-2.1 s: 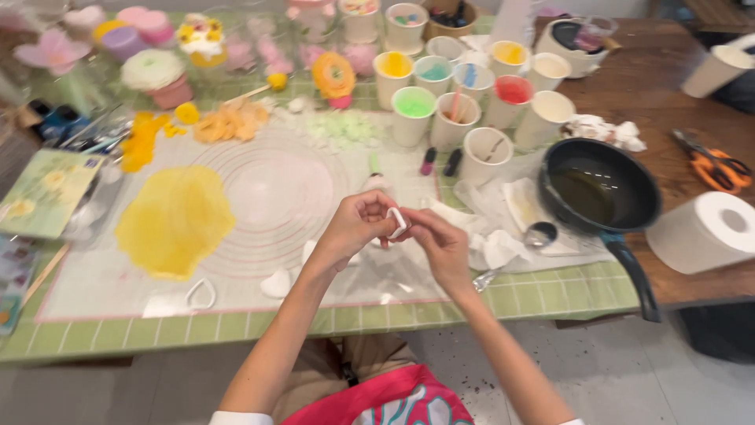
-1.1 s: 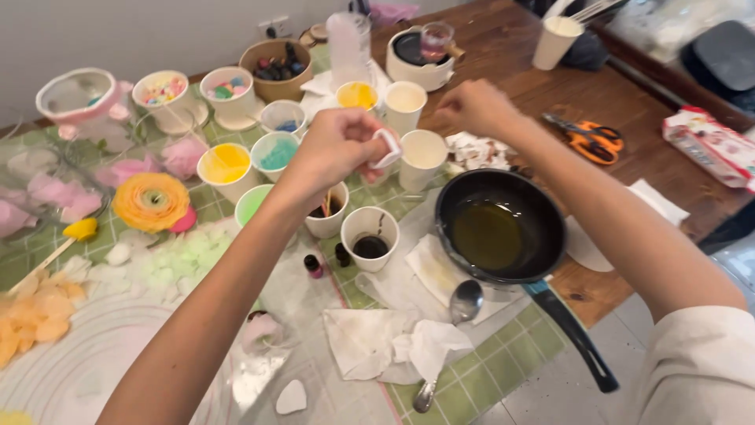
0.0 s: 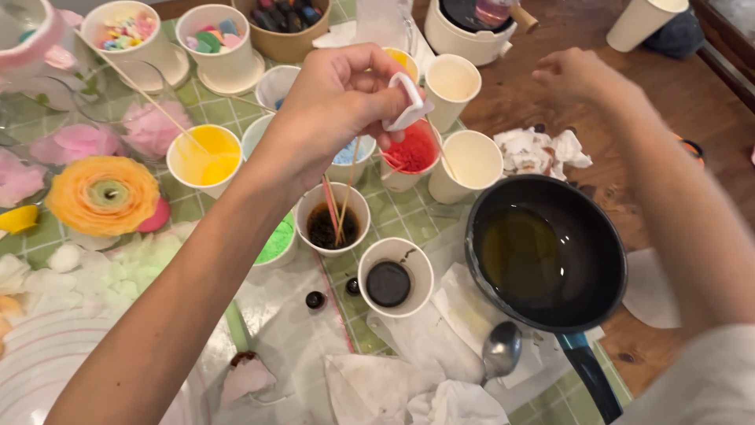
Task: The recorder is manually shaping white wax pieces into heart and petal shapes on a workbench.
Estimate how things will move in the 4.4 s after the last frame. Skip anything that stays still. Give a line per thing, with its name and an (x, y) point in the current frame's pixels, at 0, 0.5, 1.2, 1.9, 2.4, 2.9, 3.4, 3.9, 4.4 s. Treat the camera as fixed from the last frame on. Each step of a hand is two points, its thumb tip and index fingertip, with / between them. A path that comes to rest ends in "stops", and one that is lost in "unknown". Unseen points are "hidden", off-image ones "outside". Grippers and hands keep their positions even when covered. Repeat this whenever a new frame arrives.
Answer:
small white heart-shaped cutter: (405, 103) (434, 79) (412, 38) (385, 52) (321, 165) outside outside outside outside
thin pale pink wax petal: (414, 111) (446, 91) (431, 63) (407, 74) (370, 137) (300, 330) hidden hidden hidden
left hand: (407, 94)/(411, 87) (436, 83)/(439, 77) (425, 51)/(424, 51) (397, 66)/(402, 63) (353, 137)/(361, 115) (275, 320)/(290, 289) outside/(109, 410) outside outside
right hand: (536, 78)/(542, 65) (512, 57)/(518, 51) (489, 52)/(494, 46) (499, 67)/(513, 47) (462, 103)/(446, 103) (331, 350)/(293, 306) (217, 380)/(206, 361) (251, 371)/(245, 361) outside/(264, 410)

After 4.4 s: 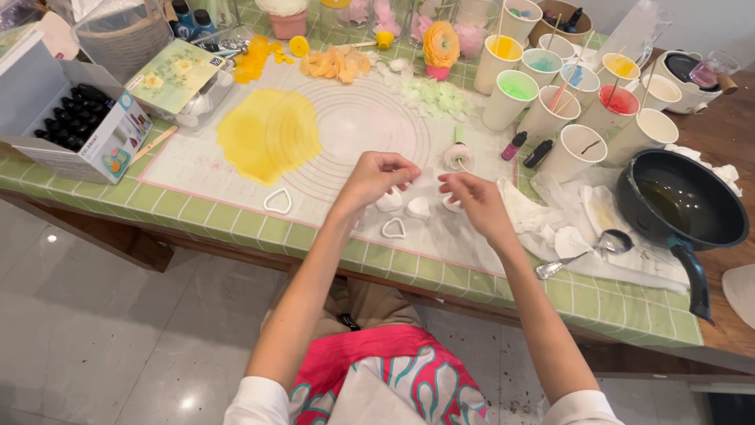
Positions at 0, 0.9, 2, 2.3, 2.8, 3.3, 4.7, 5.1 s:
small white petal mold half: (418, 209) (398, 202) (445, 201) (483, 186) (439, 177) (436, 179) (433, 181) (432, 183)
small white petal mold half: (452, 203) hidden hidden (445, 206) (411, 173) (427, 179) stops
thin pale pink wax petal: hidden (402, 188) (442, 195) (483, 184) (439, 175) hidden hidden hidden
left hand: (414, 173)/(416, 175) (397, 179)/(398, 182) (438, 181)/(436, 178) (453, 217)/(444, 190) (421, 188)/(412, 160) (428, 191)/(435, 164) (429, 177)/(427, 177) (428, 179)/(425, 179)
right hand: (448, 183)/(438, 181) (413, 194)/(402, 174) (457, 195)/(445, 184) (500, 182)/(487, 171) (453, 172)/(440, 165) (447, 170)/(428, 167) (433, 183)/(434, 173) (433, 184)/(432, 173)

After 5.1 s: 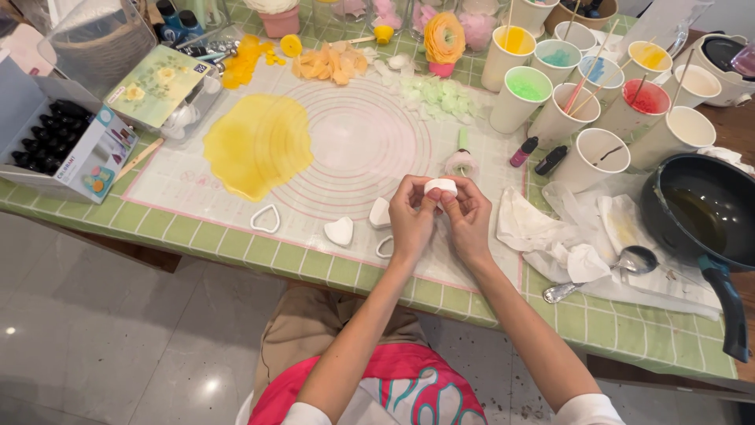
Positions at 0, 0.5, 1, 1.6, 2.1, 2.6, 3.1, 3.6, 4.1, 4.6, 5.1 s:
small white heart-shaped cutter: (386, 248) (386, 248) (386, 248) (386, 248) (386, 248) (386, 248) (386, 248) (386, 248) (393, 210) (333, 120) (339, 123)
small white petal mold half: (441, 191) (441, 188) (452, 181) (452, 189) (451, 188) (496, 168) (505, 179) (489, 187) (483, 190) (473, 193) (470, 196)
small white petal mold half: (440, 185) (435, 186) (422, 202) (435, 218) stops
thin pale pink wax petal: hidden hidden (452, 178) (451, 186) (449, 185) (443, 162) (439, 145) stops
left hand: (437, 186)/(434, 185) (429, 178)/(431, 170) (427, 205)/(417, 194) (441, 186)/(449, 173) (442, 179)/(441, 175) (429, 136)/(430, 136) (426, 144)/(436, 141) (424, 221)/(421, 213) (397, 219)/(394, 192) (337, 131)/(336, 104) (342, 133)/(341, 115)
right hand: (443, 191)/(443, 178) (447, 188)/(440, 168) (469, 178)/(450, 165) (462, 185)/(447, 179) (463, 185)/(449, 179) (516, 166)/(491, 153) (526, 170)/(504, 166) (503, 177)/(494, 166) (495, 180)/(485, 170) (483, 183)/(474, 174) (481, 185)/(471, 178)

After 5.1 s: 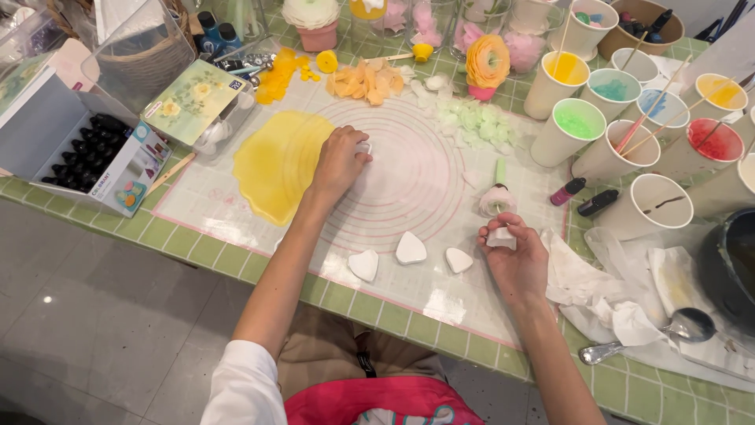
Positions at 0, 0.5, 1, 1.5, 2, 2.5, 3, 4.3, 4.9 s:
small white heart-shaped cutter: (365, 149) (369, 152) (372, 152) (374, 153) (376, 152) (378, 152) (364, 124) (431, 265) (438, 260)
small white petal mold half: (501, 237) (498, 239) (494, 242) (445, 205) hidden hidden hidden hidden hidden
thin pale pink wax petal: hidden hidden hidden hidden hidden hidden (364, 124) (433, 264) (453, 265)
left hand: (366, 158)/(366, 140) (367, 160)/(366, 148) (369, 163)/(366, 159) (369, 160)/(371, 159) (374, 173)/(368, 163) (374, 164)/(372, 149) (361, 134)/(363, 133) (436, 265)/(429, 253) (442, 254)/(436, 250)
right hand: (514, 228)/(503, 218) (511, 229)/(501, 219) (506, 233)/(495, 222) (434, 189)/(426, 190) (398, 188)/(399, 171) (383, 191)/(388, 175) (381, 194)/(386, 175) (436, 278)/(432, 247) (464, 264)/(455, 262)

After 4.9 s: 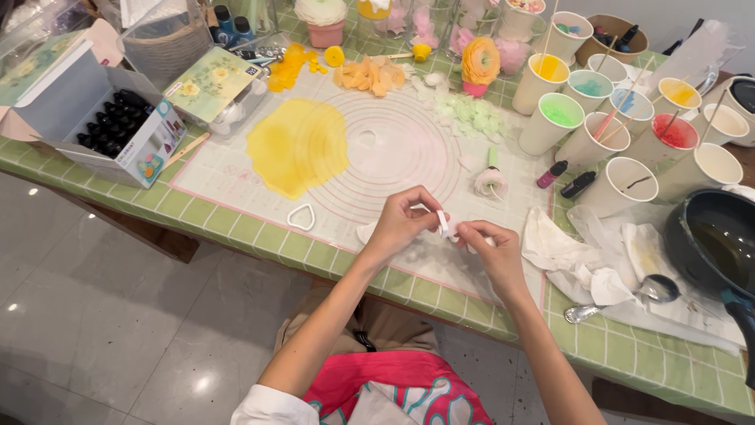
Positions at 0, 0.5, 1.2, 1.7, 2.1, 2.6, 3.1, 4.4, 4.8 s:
small white heart-shaped cutter: (442, 222) (444, 258) (438, 255) stops
small white petal mold half: hidden (483, 245) (457, 224) (455, 226) (462, 225) (467, 224) (470, 224) (490, 223) (493, 223)
small white petal mold half: (462, 230) (462, 230) hidden hidden hidden hidden hidden (489, 216) (493, 219)
thin pale pink wax petal: (453, 231) (472, 213) (458, 219) (455, 222) (463, 220) (469, 220) (472, 220) hidden hidden
left hand: (445, 219)/(439, 215) (437, 245)/(449, 239) (452, 218)/(451, 215) (454, 221)/(448, 217) (456, 219)/(451, 218) (465, 217)/(458, 213) (466, 220)/(458, 217) (492, 231)/(495, 206) (495, 234)/(501, 206)
right hand: (463, 230)/(455, 230) (486, 221)/(475, 221) (471, 217)/(446, 212) (466, 222)/(446, 204) (475, 218)/(454, 204) (485, 216)/(461, 200) (484, 217)/(463, 202) (510, 221)/(489, 206) (515, 214)/(491, 203)

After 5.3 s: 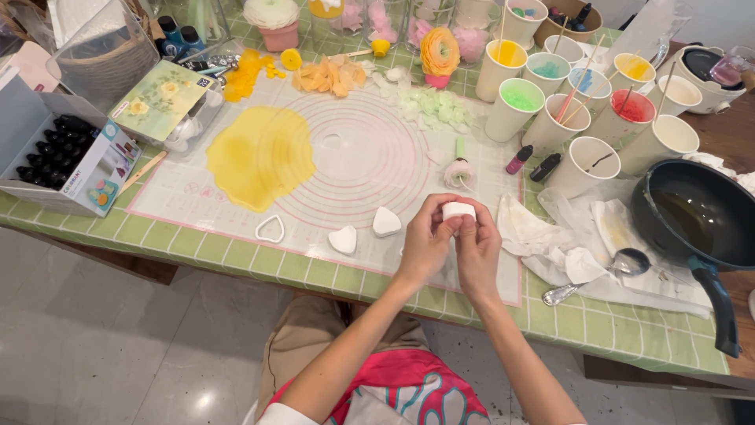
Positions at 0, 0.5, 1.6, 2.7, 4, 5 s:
small white petal mold half: (459, 216) (457, 217) (461, 225) (472, 223) (468, 231) (475, 235)
small white petal mold half: (459, 210) (456, 211) (460, 221) (441, 224) (442, 228) (432, 227)
left hand: (463, 218)/(461, 199) (453, 212)/(454, 204) (454, 214)/(455, 205) (459, 226)/(461, 209) (462, 226)/(461, 217) (432, 206)/(435, 190)
right hand: (468, 214)/(457, 202) (463, 211)/(456, 204) (474, 223)/(461, 201) (480, 222)/(475, 210) (484, 235)/(459, 216) (454, 223)/(446, 218)

